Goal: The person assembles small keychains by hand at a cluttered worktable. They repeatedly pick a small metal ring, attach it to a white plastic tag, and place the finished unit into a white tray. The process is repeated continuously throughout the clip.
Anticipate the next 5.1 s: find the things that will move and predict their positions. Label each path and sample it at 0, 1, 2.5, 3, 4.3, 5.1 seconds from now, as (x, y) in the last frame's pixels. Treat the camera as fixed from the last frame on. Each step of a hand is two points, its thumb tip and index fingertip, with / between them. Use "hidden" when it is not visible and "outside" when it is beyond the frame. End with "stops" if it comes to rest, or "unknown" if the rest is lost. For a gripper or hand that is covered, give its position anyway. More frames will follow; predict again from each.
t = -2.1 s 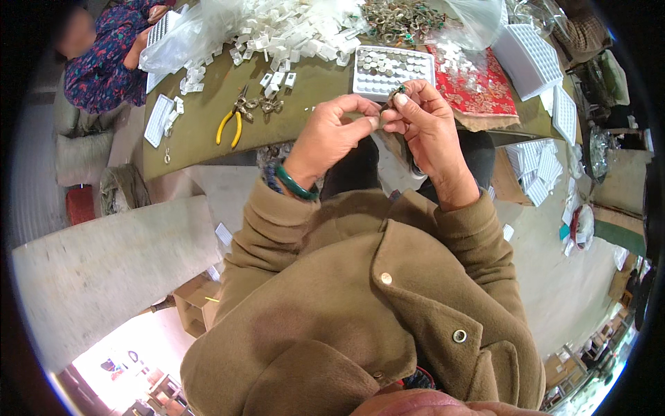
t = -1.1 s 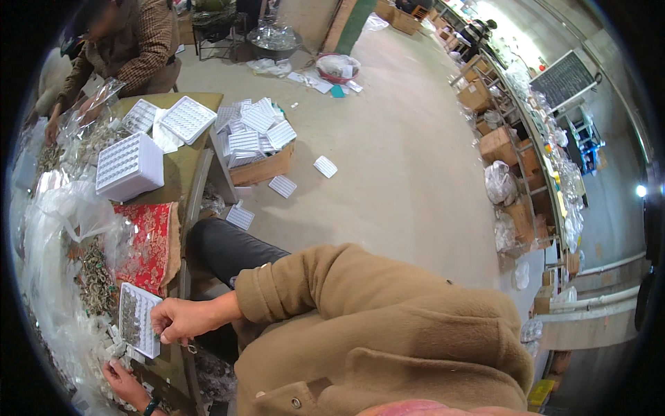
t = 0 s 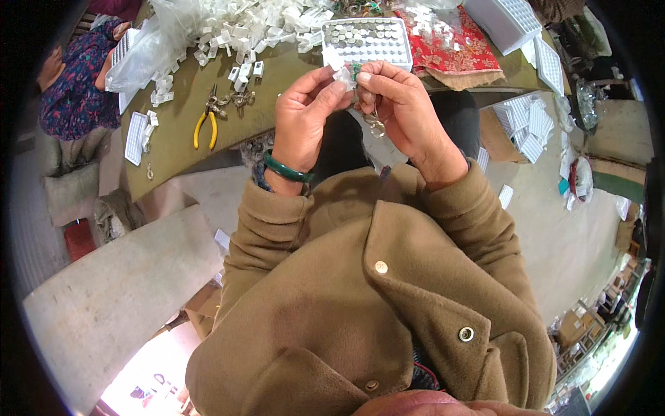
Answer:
metal keychain clasp with green circuit board: (372, 119) (357, 100) (377, 115) (349, 96) (346, 116) (366, 136)
small white hinged plastic case: (344, 75) (338, 81) (354, 90) (327, 66) (327, 73) (344, 77)
left hand: (334, 85)/(338, 68) (334, 85)/(339, 80) (357, 101)/(363, 95) (320, 81)/(331, 73) (322, 80)/(333, 82) (346, 91)/(349, 79)
right hand: (364, 77)/(360, 79) (359, 94)/(353, 81) (365, 43)/(363, 36) (362, 47)/(359, 38) (350, 45)/(346, 39) (363, 91)/(356, 83)

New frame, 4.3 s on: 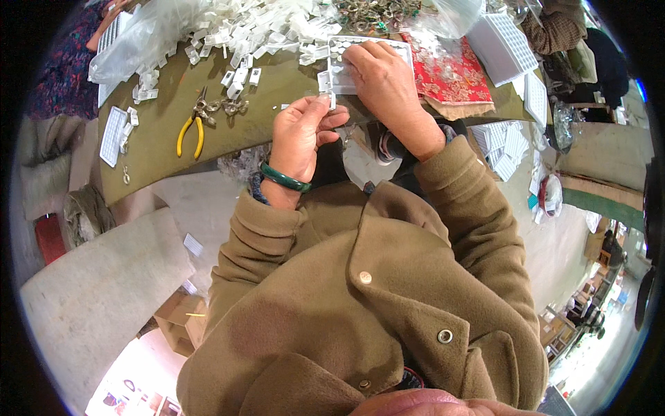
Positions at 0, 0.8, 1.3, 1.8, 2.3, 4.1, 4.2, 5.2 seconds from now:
metal keychain clasp with green circuit board: (342, 136) (352, 168) (359, 191) (374, 209) (388, 190) (410, 166) (410, 164) (406, 169)
small white hinged plastic case: (327, 90) (350, 101) (374, 120) (392, 151) (382, 148) (431, 135) (430, 135) (417, 126)
left hand: (323, 97)/(332, 100) (347, 112)/(349, 99) (370, 129)/(380, 121) (380, 148)/(393, 150) (362, 136)/(378, 139) (418, 133)/(427, 139) (417, 132)/(426, 139) (396, 119)/(410, 122)
right hand: (354, 64)/(351, 56) (365, 115)/(362, 107) (385, 118)/(378, 102) (399, 136)/(378, 132) (393, 134)/(367, 126) (446, 80)/(450, 74) (447, 80)/(450, 75) (450, 96)/(443, 86)

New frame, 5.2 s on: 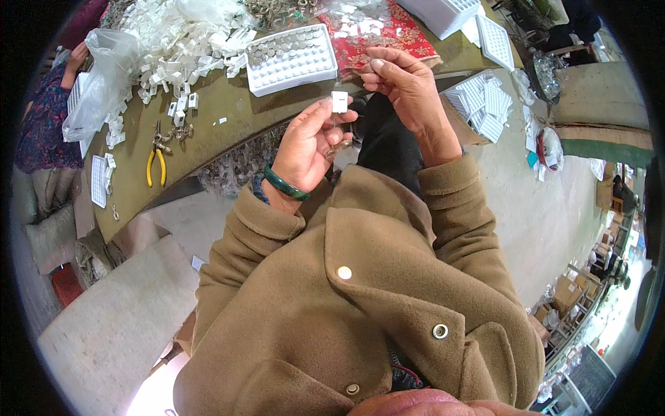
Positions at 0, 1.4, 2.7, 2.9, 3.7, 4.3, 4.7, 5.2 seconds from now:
metal keychain clasp with green circuit board: (336, 150) (338, 139) hidden hidden (180, 133) stops
small white hinged plastic case: (340, 102) (321, 107) (199, 117) (198, 118) (197, 124) stops
metal keychain clasp with green circuit board: hidden hidden hidden hidden (320, 7) (310, 10) (257, 52) (265, 120)
left hand: (325, 101)/(344, 100) (311, 108)/(325, 111) (208, 114)/(196, 99) (201, 116)/(193, 102) (239, 97)/(241, 81) (274, 65)/(291, 56) (227, 63)/(245, 48) (249, 92)/(262, 90)
right hand: (379, 61)/(371, 53) (337, 106)/(334, 99) (311, 16)/(317, 14) (315, 11)/(320, 8) outside outside (273, 55)/(276, 48) (292, 67)/(273, 58)

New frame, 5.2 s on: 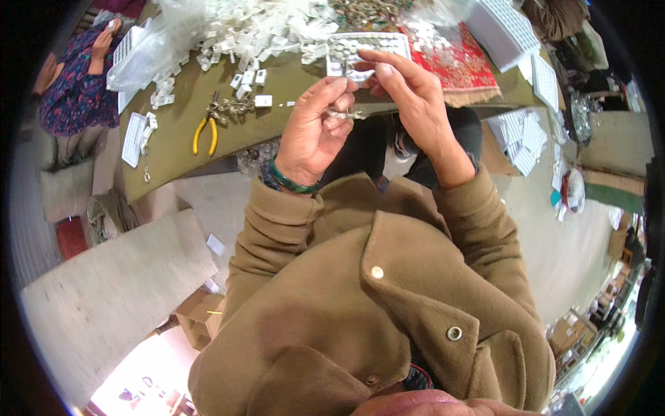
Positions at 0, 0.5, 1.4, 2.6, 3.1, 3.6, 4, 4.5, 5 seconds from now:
metal keychain clasp with green circuit board: (345, 112) (357, 124) (374, 105) (364, 132) (371, 140) (384, 138) (381, 139) (372, 136) (370, 110)
small white hinged plastic case: hidden hidden hidden (325, 79) (348, 96) (351, 95) (352, 94) (365, 86) (351, 99)
left hand: (333, 82)/(347, 84) (357, 98)/(359, 95) (313, 69)/(313, 56) (317, 94)/(320, 78) (341, 107)/(345, 91) (342, 104)/(345, 90) (344, 103)/(346, 90) (360, 111)/(354, 88) (347, 102)/(353, 96)
right hand: (383, 69)/(364, 56) (389, 86)/(386, 73) (392, 82)/(391, 78) (369, 101)/(371, 101) (372, 104)/(368, 107) (374, 102)/(370, 106) (371, 105)/(368, 107) (366, 105)/(367, 107) (377, 112)/(375, 98)

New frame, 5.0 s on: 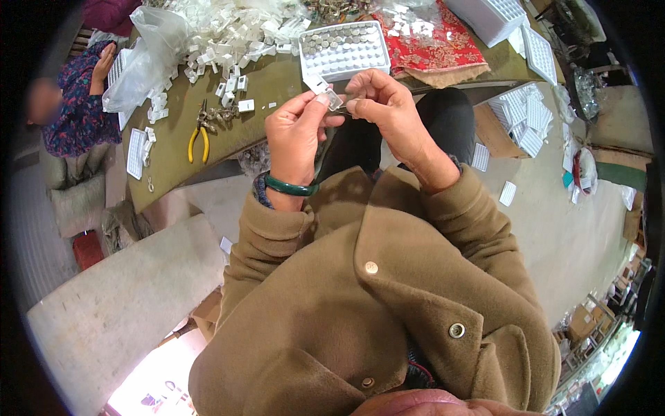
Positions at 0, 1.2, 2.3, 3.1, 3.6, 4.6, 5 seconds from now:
metal keychain clasp with green circuit board: (346, 102) hidden (364, 98) (355, 103) (349, 106) hidden hidden
small white hinged plastic case: (325, 94) (360, 88) (346, 67) (346, 73) (336, 79) (353, 85) (354, 74)
left hand: (322, 97)/(329, 90) (361, 98)/(369, 89) (339, 79)/(349, 72) (343, 83)/(346, 74) (329, 78)/(339, 79) (350, 94)/(354, 81) (347, 93)/(354, 80)
right hand: (351, 103)/(348, 89) (378, 43)/(375, 37) (375, 44)/(368, 32) (358, 77)/(356, 67) (353, 41)/(347, 37) (369, 86)/(359, 77) (357, 73)/(361, 61)

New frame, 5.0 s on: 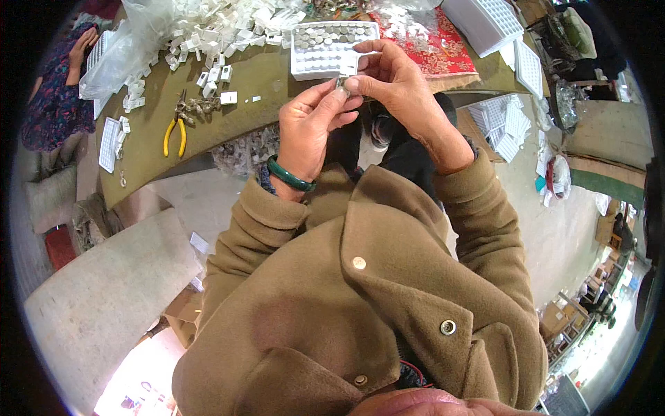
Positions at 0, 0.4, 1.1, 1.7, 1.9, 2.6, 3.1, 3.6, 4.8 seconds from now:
metal keychain clasp with green circuit board: hidden hidden (368, 131) (390, 132) (378, 136) (365, 131) (363, 132) (349, 135) (305, 118)
small white hinged plastic case: (347, 73) (354, 89) (361, 94) (394, 112) (392, 107) (381, 95) (376, 90) (357, 93) (290, 81)
left hand: (338, 92)/(346, 79) (334, 94)/(350, 90) (344, 89)/(363, 95) (391, 108)/(399, 111) (389, 105)/(398, 113) (369, 88)/(390, 96) (360, 86)/(377, 91) (348, 90)/(358, 99) (306, 70)/(316, 67)
right hand: (351, 73)/(355, 60) (351, 79)/(339, 87) (365, 112)/(353, 81) (430, 68)/(427, 60) (432, 59)/(433, 51) (424, 66)/(417, 63) (390, 82)/(385, 75) (374, 94)/(370, 89) (363, 7)/(360, 1)

